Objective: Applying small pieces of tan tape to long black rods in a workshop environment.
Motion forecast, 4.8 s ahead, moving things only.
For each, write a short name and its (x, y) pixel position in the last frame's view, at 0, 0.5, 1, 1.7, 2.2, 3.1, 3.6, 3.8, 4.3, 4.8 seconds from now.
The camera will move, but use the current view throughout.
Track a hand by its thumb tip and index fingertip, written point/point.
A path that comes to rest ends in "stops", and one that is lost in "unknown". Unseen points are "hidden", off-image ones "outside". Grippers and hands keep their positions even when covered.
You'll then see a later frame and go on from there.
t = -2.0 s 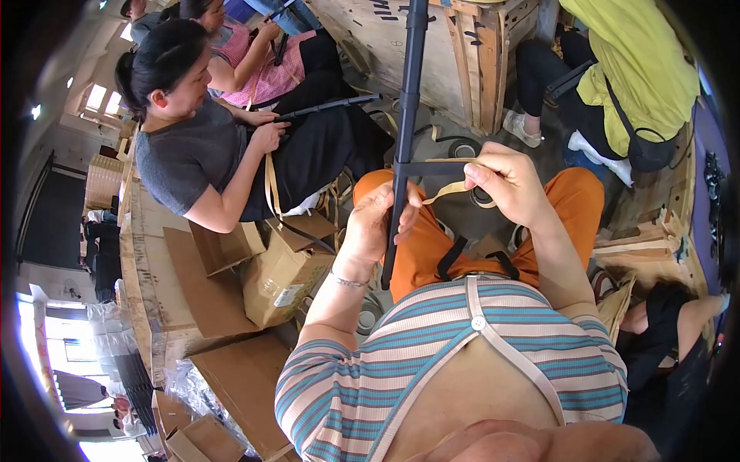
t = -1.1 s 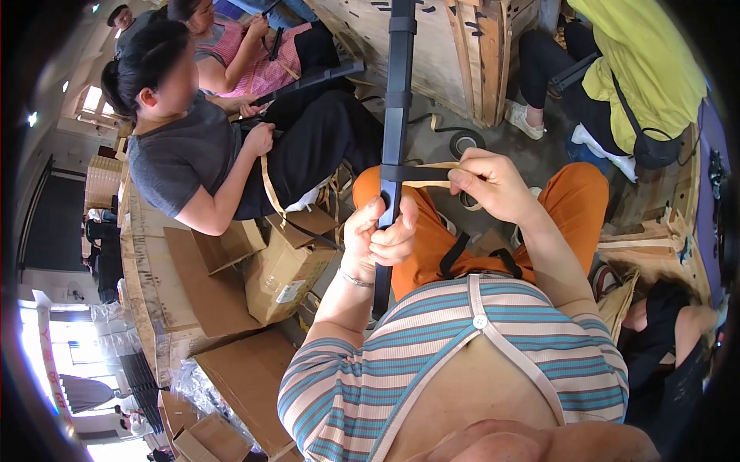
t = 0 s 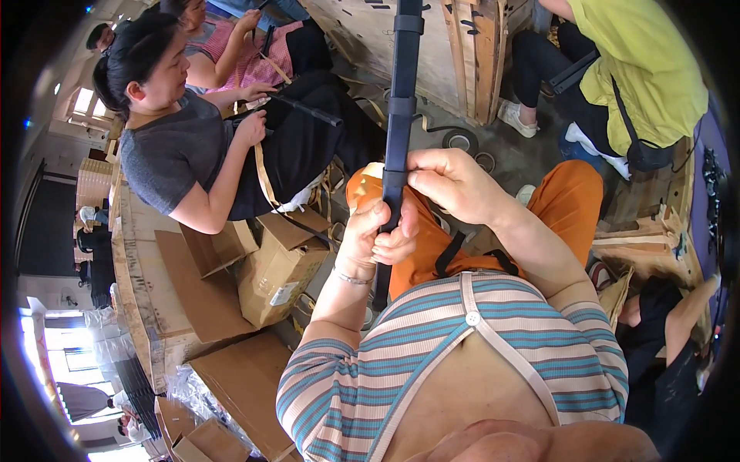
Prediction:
long black rod with foam bands: (401, 112) (425, 112) (440, 101) (400, 81) (376, 81) (431, 64) (453, 74) (436, 86) (424, 82) (416, 81)
black foam tape strip with tan backing: (375, 172) (391, 150) (407, 146) (441, 171) (431, 194) (453, 96) (461, 89) (462, 97) (433, 164) (430, 173)
left hand: (380, 204)/(405, 229) (394, 190)/(397, 225) (400, 178)/(410, 208) (425, 158)/(422, 161) (428, 170)/(410, 171) (418, 185)/(432, 188) (434, 202)/(451, 208) (420, 193)/(439, 206) (404, 183)/(431, 200) (395, 175)/(429, 192)
right hand: (410, 176)/(399, 179) (423, 153)/(400, 164) (430, 159)/(409, 159) (458, 168)/(450, 174) (440, 194)/(443, 201) (455, 104)/(447, 109) (468, 81)/(459, 90) (472, 92)/(465, 102) (432, 156)/(434, 165) (430, 160)/(433, 169)

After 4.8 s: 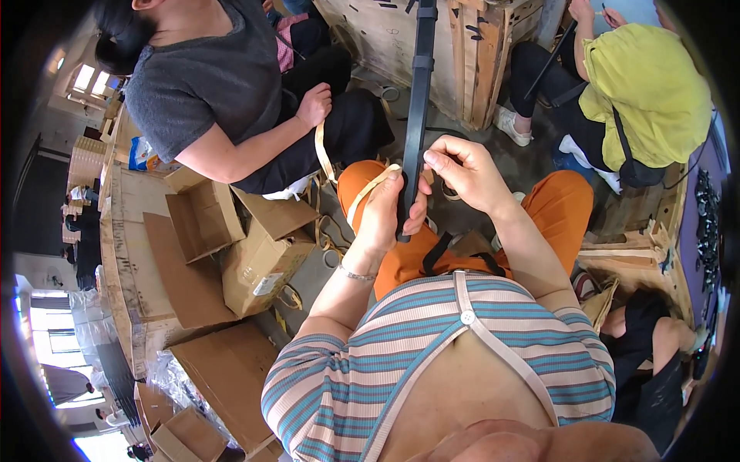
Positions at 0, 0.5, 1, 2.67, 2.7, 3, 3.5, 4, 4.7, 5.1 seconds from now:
long black rod with foam bands: (421, 79) (426, 81) (426, 76) (413, 69) (412, 66) (411, 71) (424, 72) (367, 71) (361, 66) (367, 62)
black foam tape strip with tan backing: (427, 169) (429, 171) (427, 161) (434, 153) (433, 152) (434, 161) (370, 174) (397, 181) (380, 191) (398, 206)
left hand: (392, 168)/(423, 188) (400, 172)/(427, 192) (404, 173)/(427, 192) (392, 167)/(416, 179) (388, 163)/(411, 175) (371, 171)/(397, 199) (382, 181)/(396, 212) (380, 201)/(371, 204) (363, 220)/(348, 222) (355, 224)/(347, 224)
right hand: (428, 156)/(429, 165) (425, 158)/(428, 166) (421, 154)/(428, 163) (437, 158)/(451, 164) (438, 157)/(452, 164) (433, 164)/(444, 167) (407, 162)/(414, 164) (412, 183)/(426, 180) (381, 196)/(400, 197) (380, 185)/(399, 193)

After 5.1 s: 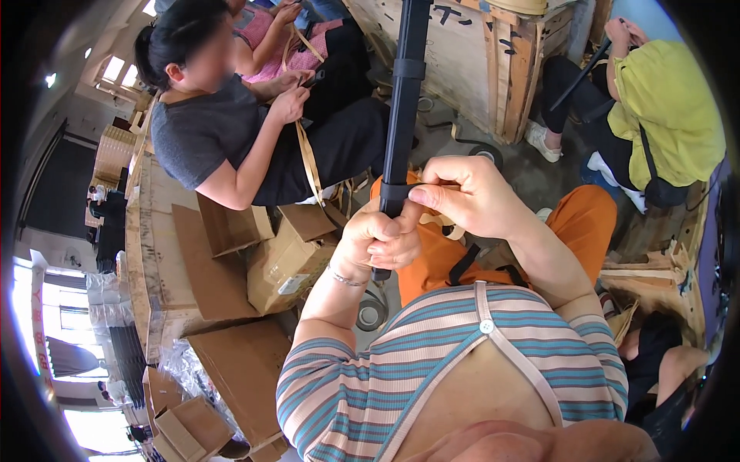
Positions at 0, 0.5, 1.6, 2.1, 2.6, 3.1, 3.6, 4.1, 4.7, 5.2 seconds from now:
long black rod with foam bands: (408, 75) (399, 69) (515, 112) (466, 77) (477, 102) (478, 112) (467, 112) (478, 113) (473, 137) (443, 141)
black foam tape strip with tan backing: (432, 216) (440, 175) (436, 150) (471, 184) (502, 132) (505, 139) (497, 142) (505, 138) (450, 175) (492, 149)
left hand: (391, 230)/(382, 231) (416, 185)/(422, 200) (427, 212)/(436, 238) (462, 197)/(455, 208) (466, 181)/(471, 193) (459, 192)/(479, 212) (467, 192)/(477, 199) (469, 189)/(466, 198) (453, 172)/(481, 194) (435, 154)/(464, 146)
right hand: (416, 195)/(434, 203) (415, 168)/(420, 171) (442, 152)/(438, 161) (454, 144)/(446, 143) (494, 142)/(482, 139) (490, 145)/(485, 137) (481, 148)/(478, 144) (488, 145)/(488, 143) (467, 156)/(462, 168) (489, 148)/(477, 152)

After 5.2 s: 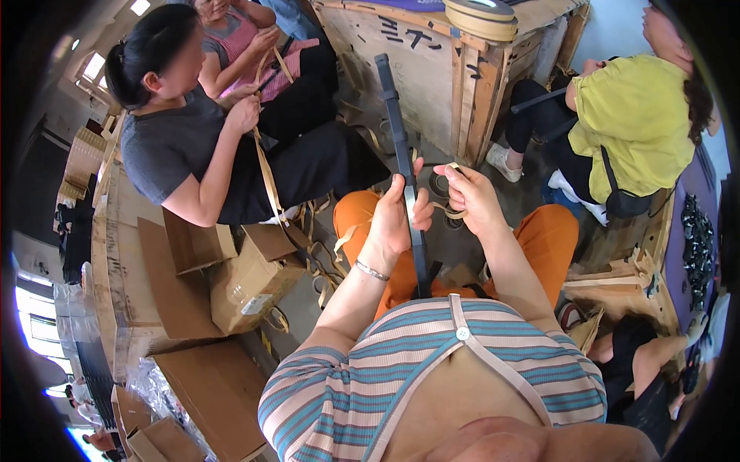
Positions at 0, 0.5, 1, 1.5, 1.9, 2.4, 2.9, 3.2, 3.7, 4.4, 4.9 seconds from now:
long black rod with foam bands: (405, 162) (409, 172) (423, 168) (424, 174) (438, 138) (419, 155) (413, 178) (416, 172) (401, 169) (412, 172) (418, 157)
black foam tape strip with tan backing: (452, 169) (446, 169) (438, 163) (361, 241) (451, 160) (434, 159) (431, 191) (433, 184) (453, 166) (442, 180) (451, 180)
left hand: (397, 173)/(425, 166) (408, 187)/(423, 194) (422, 188)/(436, 198) (422, 185)/(443, 194) (415, 209)/(437, 217) (409, 199)/(435, 215) (414, 246)/(428, 269) (416, 227)/(436, 245) (394, 185)/(417, 197) (403, 200)/(426, 221) (403, 198)/(427, 234)
right hand: (449, 168)/(437, 172) (440, 168)/(432, 175) (419, 164)/(425, 178) (419, 156)/(419, 165) (437, 113)/(434, 120) (423, 160)/(422, 168) (420, 195)/(418, 200) (423, 187)/(420, 196) (446, 168)/(436, 167) (432, 183)/(422, 183) (432, 188)/(430, 182)

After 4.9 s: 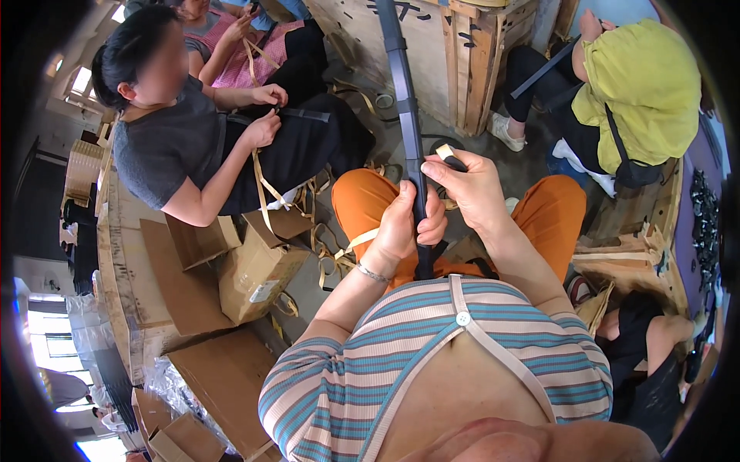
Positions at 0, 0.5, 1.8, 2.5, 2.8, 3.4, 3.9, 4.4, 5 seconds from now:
long black rod with foam bands: (410, 133) (432, 101) (439, 82) (420, 89) (413, 86) (411, 111) (408, 137) (393, 100) outside
black foam tape strip with tan backing: (447, 155) (474, 135) (463, 126) (466, 124) (460, 131) (460, 141) (460, 178) (462, 131) (452, 141)
left hand: (398, 176)/(425, 213) (428, 153)/(444, 179) (408, 136)/(433, 173) (434, 147)/(436, 174) (432, 153)/(431, 175) unknown
right hand: (428, 164)/(425, 158) (450, 145)/(446, 139) (439, 133)/(438, 125) (448, 126)/(451, 127) (442, 131)/(443, 136) (445, 147)/(445, 151) (463, 134)/(444, 129) (455, 137)/(443, 130) (445, 145)/(444, 148)

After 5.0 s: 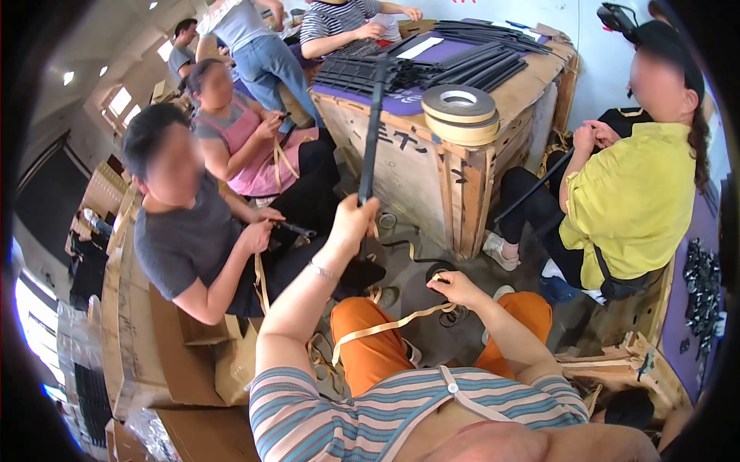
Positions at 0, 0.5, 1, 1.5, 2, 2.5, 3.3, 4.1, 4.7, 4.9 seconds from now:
long black rod with foam bands: (370, 156) (416, 80) (439, 63) (446, 63) hidden hidden (407, 105) stops
black foam tape strip with tan backing: (438, 280) (429, 287) (417, 291) (417, 295) (415, 294) (416, 288) (437, 337) (417, 365) (426, 313) (415, 318)
long black rod: hidden hidden hidden hidden (481, 61) (461, 46) (464, 212) (433, 264) (295, 304) (312, 305)
left hand: (377, 200)/(373, 209) (408, 102)/(405, 107) (432, 72)/(426, 72) (449, 80)/(443, 78) (461, 72)/(460, 78) (399, 72)/(415, 82) (376, 372)/(401, 355) (386, 409)/(393, 398) (330, 369)/(341, 371) (321, 345)/(332, 356)
right hand: (431, 284)/(430, 285) (425, 291)/(425, 292) (414, 295)/(416, 297) (416, 296)/(418, 298) (413, 297)/(415, 299) (412, 292)/(414, 294) (433, 314)/(436, 324) (425, 330)/(426, 344) (427, 324)/(423, 309) (417, 328)/(405, 320)

